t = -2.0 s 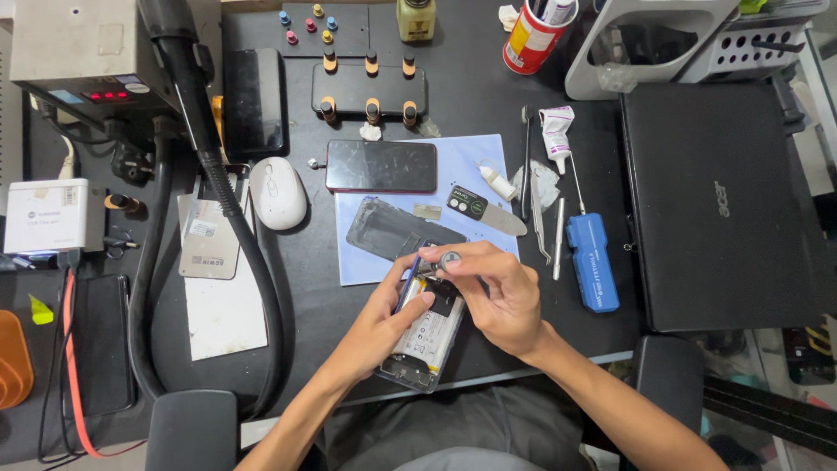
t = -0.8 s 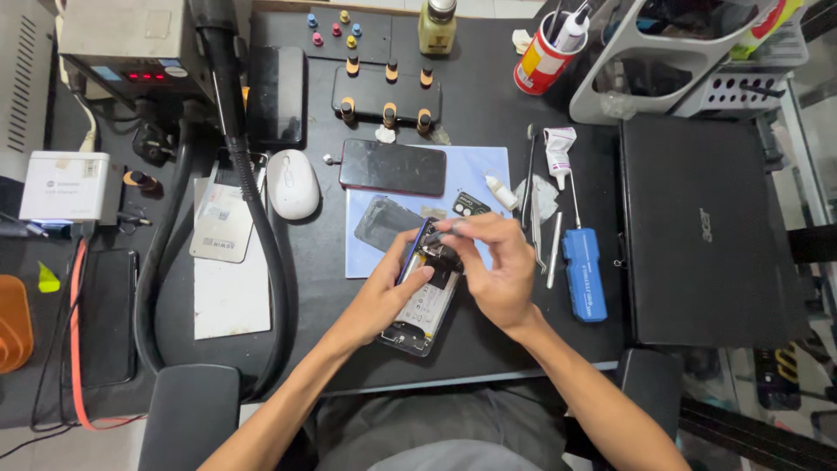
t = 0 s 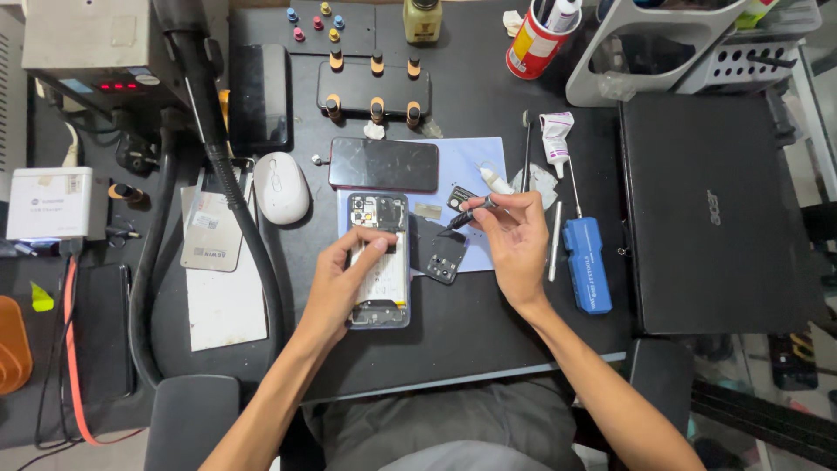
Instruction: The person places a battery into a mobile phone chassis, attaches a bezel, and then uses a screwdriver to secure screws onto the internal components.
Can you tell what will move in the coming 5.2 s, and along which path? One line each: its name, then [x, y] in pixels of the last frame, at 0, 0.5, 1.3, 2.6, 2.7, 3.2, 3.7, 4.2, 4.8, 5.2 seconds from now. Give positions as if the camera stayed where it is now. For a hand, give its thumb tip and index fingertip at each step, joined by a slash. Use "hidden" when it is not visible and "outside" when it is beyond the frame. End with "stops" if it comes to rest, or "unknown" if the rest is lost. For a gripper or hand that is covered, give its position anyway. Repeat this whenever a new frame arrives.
open blue phone chassis: [378, 259] [383, 265] [392, 275] [366, 233] [365, 233] [370, 232] stops
precision screwdriver: [468, 215] [469, 211] [461, 238] [455, 276] [454, 275] [452, 270] [422, 299] [415, 300] [417, 311] [423, 280]
left hand: [383, 247]/[393, 247] [388, 249]/[384, 271] [408, 273]/[405, 275] [375, 254]/[356, 197] [384, 262]/[358, 196] [389, 269]/[364, 198] [395, 270]/[367, 204] stops
right hand: [480, 214]/[494, 202] [481, 211]/[497, 197] [483, 233]/[503, 219] [469, 284]/[496, 270] [469, 282]/[493, 270] [467, 275]/[488, 265] [436, 306]/[452, 292] [417, 317]/[438, 302] [410, 323]/[437, 314] [431, 289]/[452, 269]

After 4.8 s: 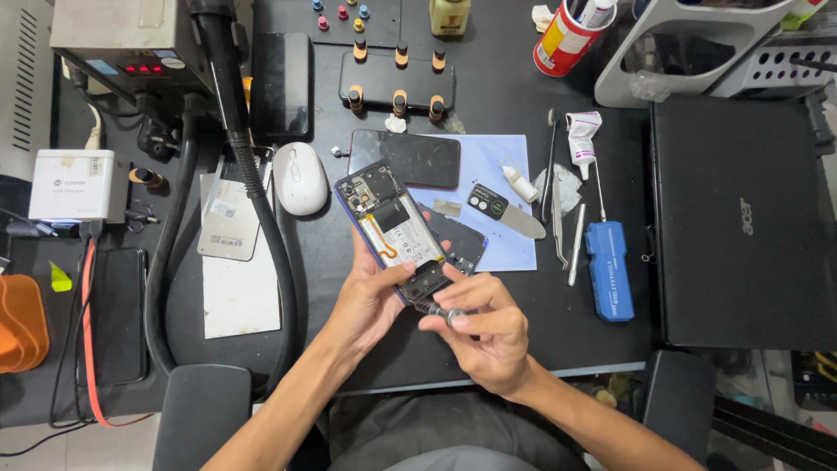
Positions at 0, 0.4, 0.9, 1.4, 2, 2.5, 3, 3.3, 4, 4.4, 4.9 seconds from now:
open blue phone chassis: [395, 233] [391, 229] [379, 228] [423, 270] [422, 270] [423, 272] [434, 278] [436, 281] stops
precision screwdriver: [435, 310] [444, 278] [486, 220] [509, 242] [501, 256] [498, 262] [486, 267] [505, 252] [513, 239] [525, 245] [527, 240]
left hand: [415, 267]/[386, 198] [413, 263]/[383, 199] [387, 235]/[377, 195] [440, 283]/[447, 262] [435, 284]/[437, 282] [437, 288]/[438, 287] [446, 297]/[444, 299] [443, 287]/[422, 220] [435, 276]/[433, 238] stops
right hand: [427, 322]/[457, 314] [450, 288]/[474, 269] [496, 222]/[514, 209] [530, 234]/[562, 219] [516, 255]/[555, 239] [508, 268]/[546, 248] [490, 278]/[508, 255] [505, 264]/[527, 247] [506, 251]/[529, 242] [496, 255]/[535, 241] [505, 245]/[539, 237]

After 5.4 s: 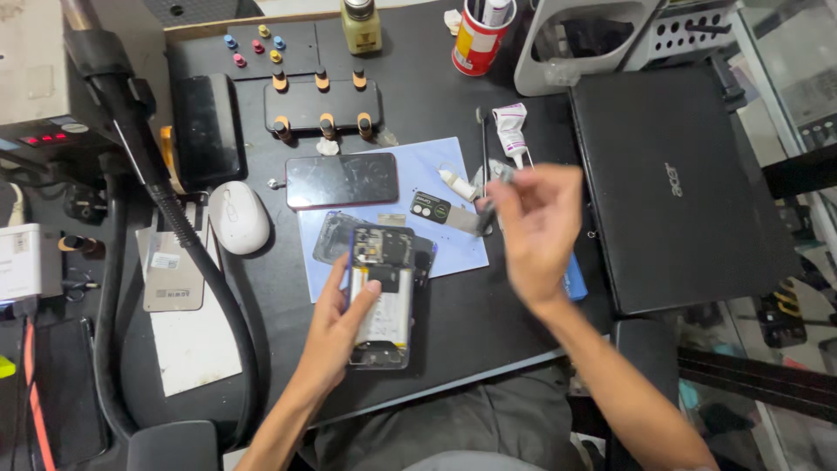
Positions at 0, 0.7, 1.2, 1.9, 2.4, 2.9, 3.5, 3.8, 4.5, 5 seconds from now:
open blue phone chassis: [381, 296] [290, 261] [308, 269] [347, 288] [372, 300] [377, 302] [383, 306] [377, 302] [389, 308] [386, 310]
precision screwdriver: [490, 205] [470, 217] stops
dark phone back cover: [336, 239] [374, 250] [371, 264] [363, 265] stops
small SIM card tray: hidden hidden hidden [411, 232] [407, 264] [408, 261] [425, 263] [428, 238] [429, 262] [412, 268]
left hand: [375, 290]/[366, 250] [280, 249]/[269, 228] [300, 260]/[289, 243] [341, 299]/[322, 286] [364, 310]/[353, 291] [367, 312]/[353, 294] [374, 318]/[360, 299] [369, 314]/[352, 294] [381, 320]/[365, 299] [379, 322]/[363, 302]
right hand: [493, 196]/[514, 182] [403, 295]/[410, 237] [396, 287]/[407, 240] [424, 233]/[429, 220] [423, 262]/[425, 254] [425, 259]/[431, 238] [434, 252]/[436, 232] [442, 255]/[438, 226] [444, 259]/[442, 242] [427, 263]/[425, 252]

